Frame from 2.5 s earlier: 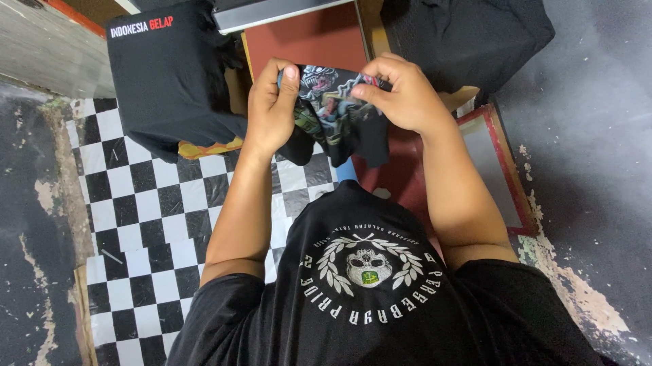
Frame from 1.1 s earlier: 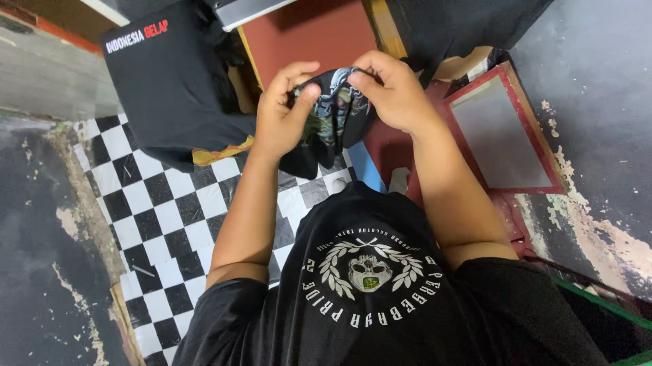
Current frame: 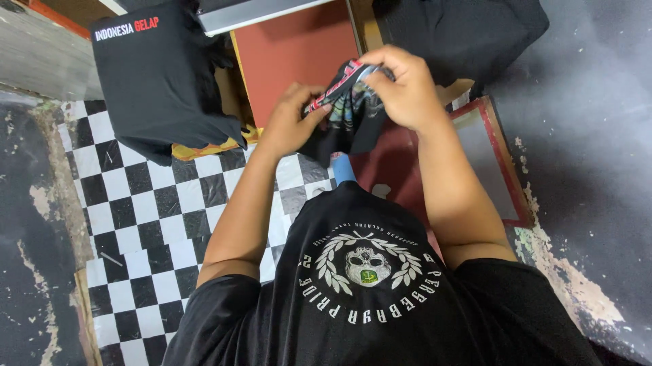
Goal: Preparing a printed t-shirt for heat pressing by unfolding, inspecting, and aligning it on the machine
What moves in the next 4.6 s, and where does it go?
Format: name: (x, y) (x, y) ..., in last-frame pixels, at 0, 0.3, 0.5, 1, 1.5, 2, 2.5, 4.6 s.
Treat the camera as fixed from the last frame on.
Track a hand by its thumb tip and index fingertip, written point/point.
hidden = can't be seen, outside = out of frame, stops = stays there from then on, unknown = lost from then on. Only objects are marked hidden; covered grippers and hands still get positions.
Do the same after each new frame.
black Metallica t-shirt: (344, 110) (335, 111) (329, 116) (322, 117) (328, 108) (354, 104) (365, 92) (367, 66)
left hand: (327, 106)/(328, 90) (301, 92)/(307, 78) (313, 104)/(318, 85) (279, 141)/(294, 125) (309, 90)/(308, 83) (341, 64)/(348, 59) (358, 72)/(351, 39) (326, 44)/(317, 8)
right hand: (366, 72)/(358, 64) (359, 103)/(351, 95) (344, 114)/(336, 85) (357, 57)/(364, 55) (338, 63)/(348, 56) (371, 75)/(383, 71) (392, 40)/(391, 33) outside

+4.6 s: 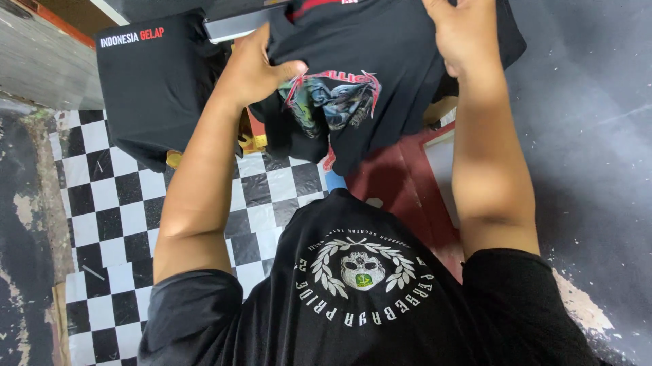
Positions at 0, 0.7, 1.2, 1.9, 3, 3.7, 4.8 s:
black Metallica t-shirt: (341, 86) (313, 90) (318, 96) (349, 117) (339, 123) (334, 129) (321, 128)
left hand: (303, 65)/(294, 32) (283, 32)/(321, 46) (253, 29)/(267, 19) (329, 91)/(333, 81) (322, 86)/(322, 93) (298, 89)/(300, 101) (275, 76)/(274, 85)
right hand: outside (354, 93)/(353, 61) (364, 71)/(371, 74) (345, 75)/(345, 79) (349, 113)/(349, 104) (344, 116)/(345, 101) (371, 76)/(381, 87)

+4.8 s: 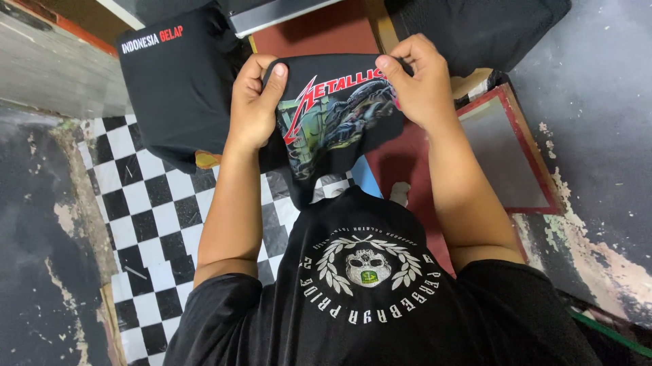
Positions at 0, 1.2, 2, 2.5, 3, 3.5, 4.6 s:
black Metallica t-shirt: (331, 117) (338, 108) (332, 108) (327, 118) (330, 116) (326, 117) (345, 124)
left hand: (280, 67)/(281, 76) (322, 96)/(314, 85) (310, 85)/(314, 77) (295, 82)/(294, 93) (295, 80)/(300, 88) (281, 77)/(278, 86) (329, 92)/(315, 96)
right hand: (381, 57)/(392, 68) (349, 65)/(359, 74) (327, 66)/(333, 66) (340, 84)/(357, 81) (340, 113)/(348, 93) (356, 102)/(357, 93) (373, 105)/(380, 103)

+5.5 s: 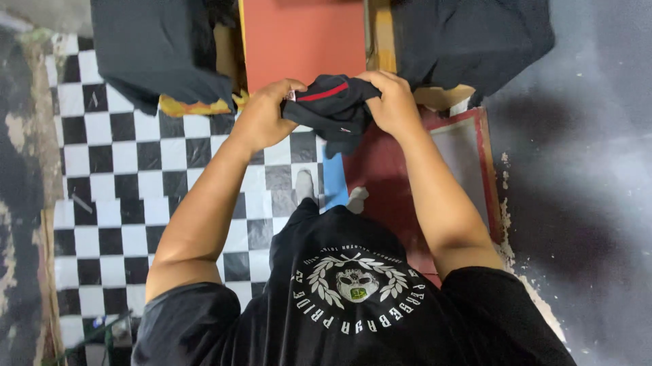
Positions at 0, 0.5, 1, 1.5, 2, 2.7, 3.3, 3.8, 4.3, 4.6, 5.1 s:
black Metallica t-shirt: (331, 110) (320, 124) (313, 121) (326, 103) (321, 89) (312, 94) (315, 50) (318, 70) (312, 56) (309, 61) (317, 70)
left hand: (296, 115)/(305, 91) (287, 124)/(276, 103) (259, 115)/(249, 98) (271, 101)/(257, 87) (257, 75)/(248, 73) (227, 93)/(222, 90) (268, 33)/(251, 12) (273, 73)/(268, 86) (247, 76)/(250, 87) (234, 64)/(216, 68) (255, 68)/(263, 91)
right hand: (369, 89)/(355, 81) (355, 88)/(363, 82) (376, 91)/(379, 80) (387, 82)/(395, 75) (391, 68)/(395, 68) (403, 87)/(407, 87) (359, 29)/(374, 6) (364, 79)/(375, 87) (368, 63)/(379, 69) (364, 73)/(376, 74) (369, 84)/(379, 81)

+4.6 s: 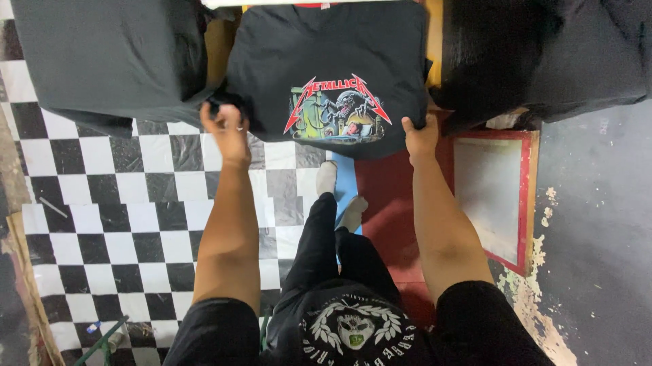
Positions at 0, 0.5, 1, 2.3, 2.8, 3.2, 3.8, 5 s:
black Metallica t-shirt: (332, 100) (349, 111) (350, 116) (348, 22) (339, 28) (341, 34) (334, 71) (330, 72)
left hand: (231, 103)/(206, 105) (261, 116)/(270, 129) (270, 116)/(259, 124) (213, 10)/outside (267, 81)/(256, 78) (251, 91)/(245, 99) (248, 138)/(244, 145) (261, 121)/(257, 125)
right hand: (401, 118)/(415, 118) (404, 125)/(417, 125) (406, 117)/(413, 124) (444, 38)/outside (394, 91)/(405, 92) (396, 103)/(405, 102) (388, 148)/(407, 142) (399, 124)/(408, 125)

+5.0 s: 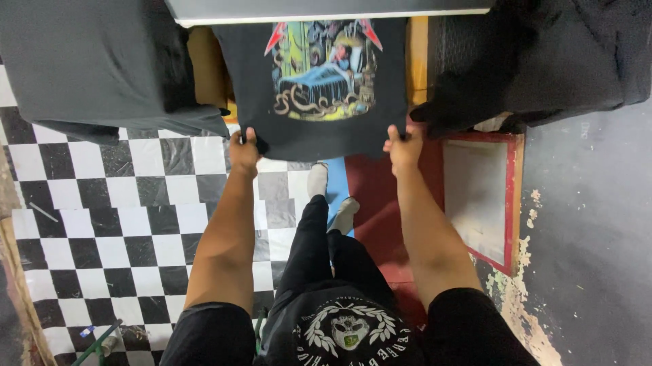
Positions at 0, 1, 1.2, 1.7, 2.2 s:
black Metallica t-shirt: (321, 76) (313, 45) (315, 27) outside outside
left hand: (249, 125)/(245, 129) (251, 116)/(235, 96) (278, 119)/(267, 94) (287, 129)/(285, 113) (240, 167)/(232, 144)
right hand: (392, 126)/(401, 127) (374, 120)/(382, 89) (366, 119)/(377, 93) (361, 114)/(362, 100) (392, 140)/(393, 120)

